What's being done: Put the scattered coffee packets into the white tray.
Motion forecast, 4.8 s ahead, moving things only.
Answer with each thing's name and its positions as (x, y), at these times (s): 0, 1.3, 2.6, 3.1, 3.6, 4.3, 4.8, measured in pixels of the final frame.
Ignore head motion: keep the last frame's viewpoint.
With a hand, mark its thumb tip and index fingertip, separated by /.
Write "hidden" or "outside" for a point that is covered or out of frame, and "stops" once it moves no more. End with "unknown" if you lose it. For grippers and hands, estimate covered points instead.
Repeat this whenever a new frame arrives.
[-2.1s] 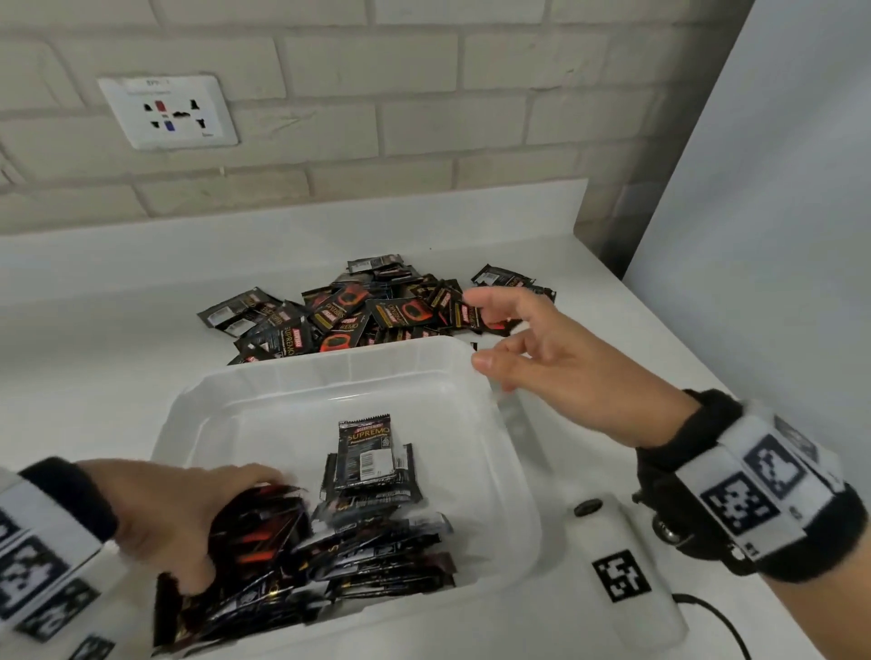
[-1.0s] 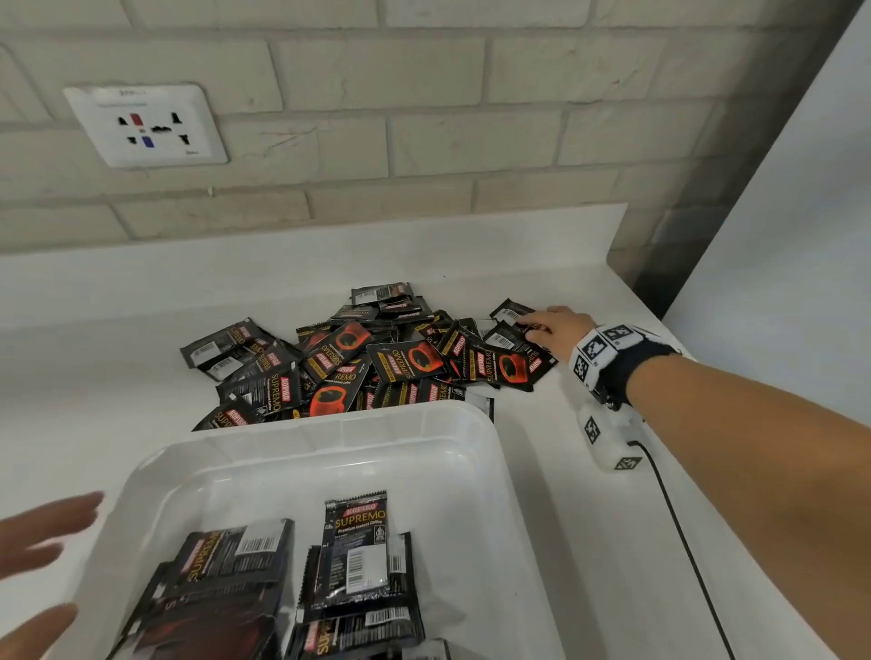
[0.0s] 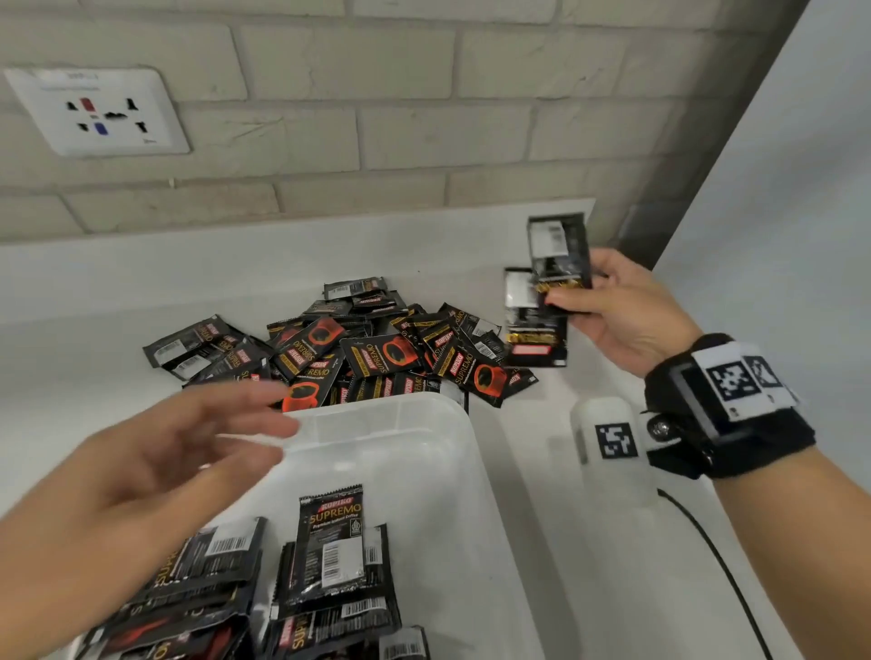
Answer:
bunch of black and red coffee packets: (548, 288) (248, 451) (277, 441) (249, 447) (279, 478) (318, 459) (302, 502)
few black and red coffee packets: (474, 372) (453, 338) hidden hidden hidden hidden hidden
few black coffee packets with barcode: hidden hidden (490, 360) (514, 330) (481, 338) (334, 429) hidden
left hand: (272, 493)/(306, 390) (278, 541)/(303, 411) (289, 399)/(305, 420) (268, 404)/(277, 469) (304, 467)/(284, 474) (304, 480)/(308, 460) (172, 613)/(220, 574)
right hand: (547, 299)/(557, 255) (452, 365)/(452, 335) (485, 389)/(501, 361) (502, 330)/(517, 333) (474, 355)/(479, 327) (321, 456)/(312, 401) (318, 494)/(245, 556)

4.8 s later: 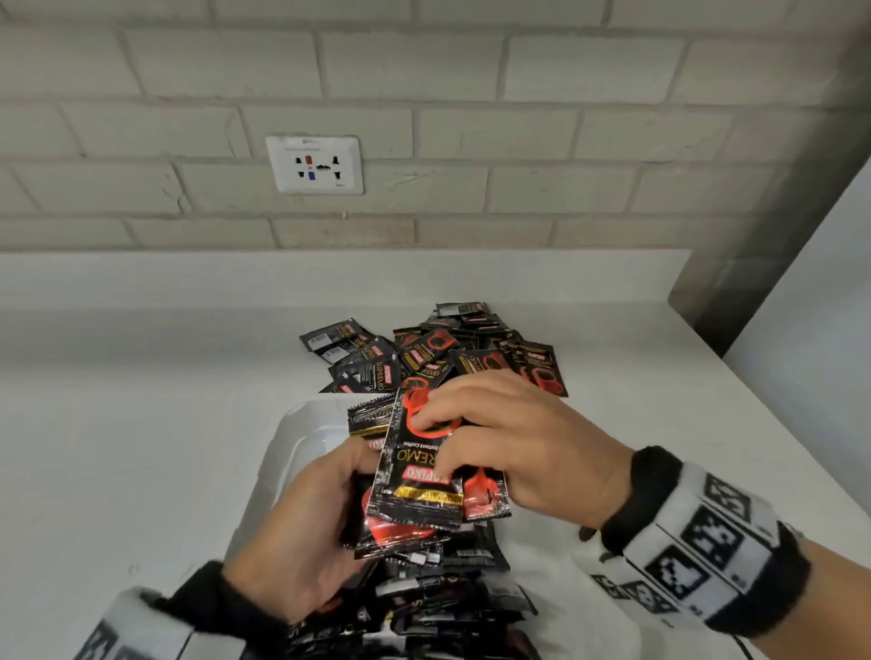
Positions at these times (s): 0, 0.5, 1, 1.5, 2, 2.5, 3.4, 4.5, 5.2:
bunch of black and red coffee packets: (425, 465) (430, 423) (430, 410) (391, 378) (345, 521) (343, 531) (327, 508) stops
left hand: (397, 477)/(418, 465) (430, 405)/(448, 391) (428, 405)/(437, 375) (389, 409)/(404, 365) (313, 559)/(373, 517) (344, 593)/(373, 492) unknown
right hand: (472, 435)/(432, 459) (464, 407)/(427, 415) (492, 367)/(470, 338) (443, 388)/(448, 327) (410, 529)/(418, 510) (417, 548)/(419, 500) unknown

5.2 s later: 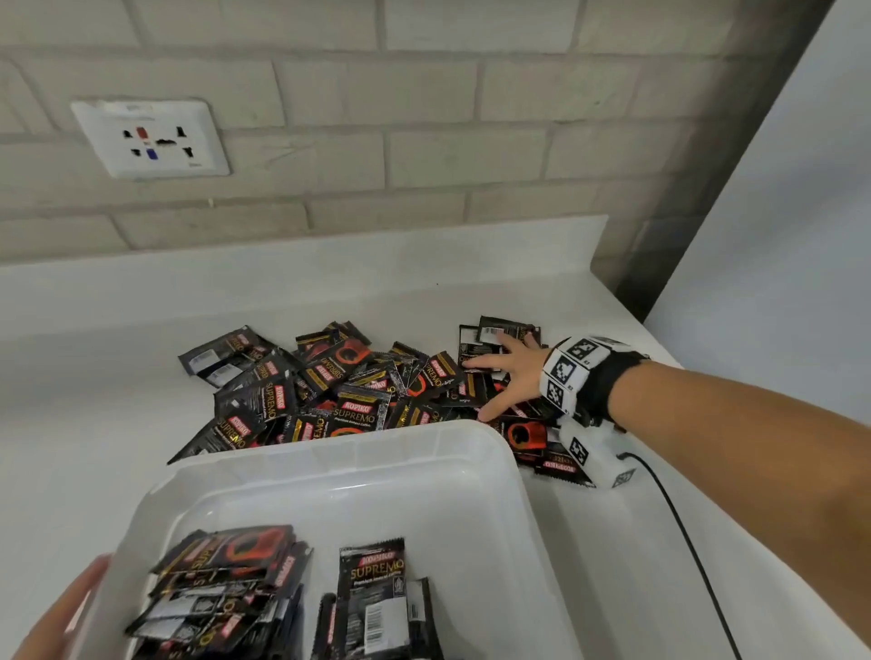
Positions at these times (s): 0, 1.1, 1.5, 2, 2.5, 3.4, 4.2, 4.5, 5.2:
heap of black coffee packets: hidden (472, 453) (425, 414) (373, 405) (479, 410) (585, 475) (596, 469) stops
small cluster of black coffee packets: (225, 357) (225, 357) (225, 357) (225, 357) (225, 357) (225, 357) (266, 329) (375, 339) (460, 370)
single black coffee packet: hidden hidden hidden hidden (343, 335) (343, 335) (343, 335) (407, 353) hidden

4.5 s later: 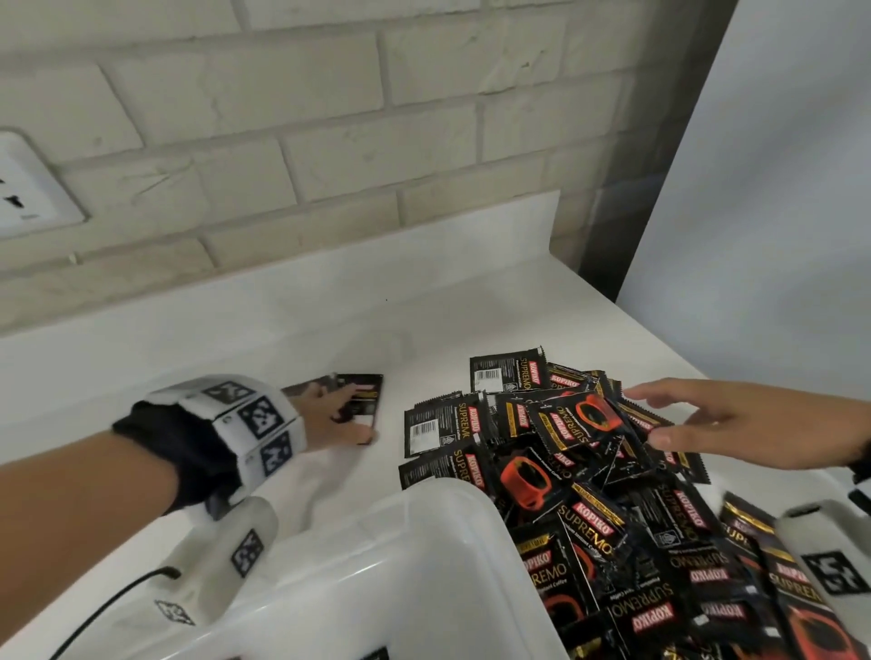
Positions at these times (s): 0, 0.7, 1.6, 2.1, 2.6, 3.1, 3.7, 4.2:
small cluster of black coffee packets: (316, 392) (419, 428) (419, 428) hidden hidden hidden hidden hidden
bunch of black coffee packets with barcodes: (508, 372) (508, 372) (423, 348) (419, 345) (358, 366) (200, 442) outside outside
handful of black and red coffee packets: hidden hidden hidden (452, 447) (452, 447) (440, 442) (458, 387) (314, 549)
left hand: (383, 431)/(349, 378) (417, 385)/(416, 363) (362, 419)/(364, 387) (391, 357)/(394, 350) (367, 363)/(351, 330) (205, 421)/(164, 333) outside/(193, 584) outside/(176, 561)
right hand: (682, 440)/(615, 392) (593, 410)/(570, 387) (423, 383)/(429, 373) (428, 369)/(411, 337) (437, 374)/(442, 339) (463, 464)/(436, 393) (468, 378)/(465, 343) (349, 511)/(337, 426)

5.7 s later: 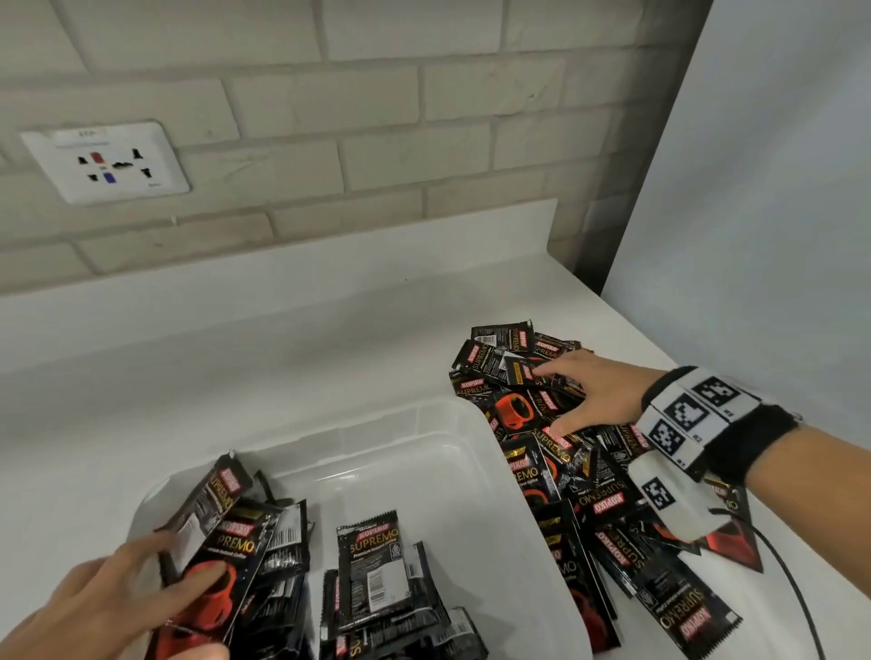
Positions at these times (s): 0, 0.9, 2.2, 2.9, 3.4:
bunch of black coffee packets with barcodes: (204, 514) hidden (225, 522) stops
handful of black and red coffee packets: (225, 572) (270, 551) (304, 538) hidden hidden
handful of black, red and gold coffee packets: hidden (561, 400) (572, 402) (549, 470) (578, 388)
left hand: (194, 630)/(221, 550) (302, 533)/(332, 485) (352, 556)/(379, 434) (392, 558)/(410, 438) (429, 488)/(434, 448)
right hand: (544, 431)/(528, 368) (550, 442)/(538, 373) (553, 418)/(551, 390) (522, 494)/(513, 429) (567, 381)/(573, 357)

